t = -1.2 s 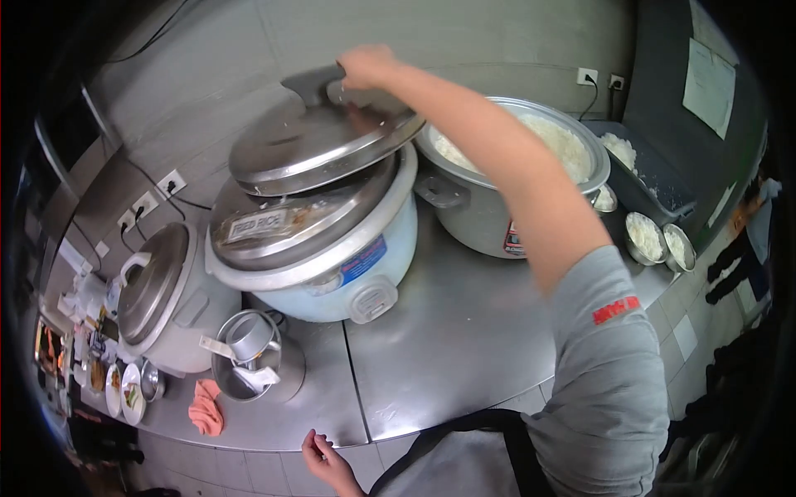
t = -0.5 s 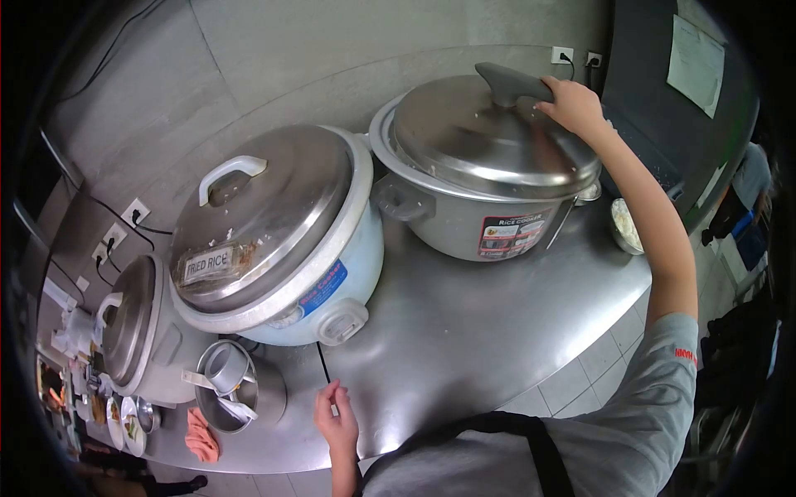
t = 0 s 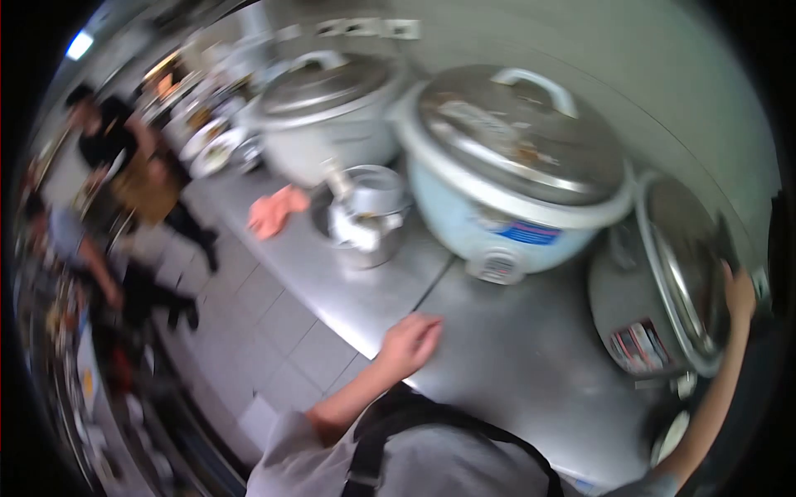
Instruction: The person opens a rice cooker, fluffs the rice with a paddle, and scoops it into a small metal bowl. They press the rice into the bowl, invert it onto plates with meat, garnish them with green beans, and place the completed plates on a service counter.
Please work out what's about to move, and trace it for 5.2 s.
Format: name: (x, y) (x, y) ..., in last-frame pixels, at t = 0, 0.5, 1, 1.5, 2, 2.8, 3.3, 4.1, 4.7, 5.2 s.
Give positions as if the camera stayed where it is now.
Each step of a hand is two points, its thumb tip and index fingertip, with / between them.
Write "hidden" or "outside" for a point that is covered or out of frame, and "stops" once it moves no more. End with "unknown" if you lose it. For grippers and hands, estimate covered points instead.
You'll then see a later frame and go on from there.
steel rice cooker lid with dark handle: (687, 263) (649, 286) hidden hidden hidden hidden hidden hidden hidden hidden
white plate with sliced meat, rice and green beans: (218, 152) (218, 152) (218, 152) (218, 152) (216, 157) (180, 120) (156, 128) (158, 108) (166, 98) (175, 90)
white plate with fried pieces, herbs and rice: (203, 138) (203, 138) (203, 138) (203, 138) (203, 138) (173, 154) (135, 168) (142, 137) (158, 109) (159, 105)
left hand: (435, 327)/(437, 318) (334, 397)/(331, 386) (249, 396)/(245, 394) (204, 236)/(205, 237) (183, 164)/(188, 168) (163, 168)/(169, 169) (130, 182)/(134, 182) (136, 147)/(139, 148) (151, 114)/(155, 114) (155, 108)/(158, 109)
right hand: (727, 261)/(740, 259) (431, 347)/(430, 341) (288, 352)/(297, 348) (203, 192)/(207, 196) (217, 170)/(220, 175) (179, 129)/(185, 130) (159, 127)/(160, 130) (160, 109)/(160, 112) (167, 103)/(170, 104) (176, 91)/(177, 93)

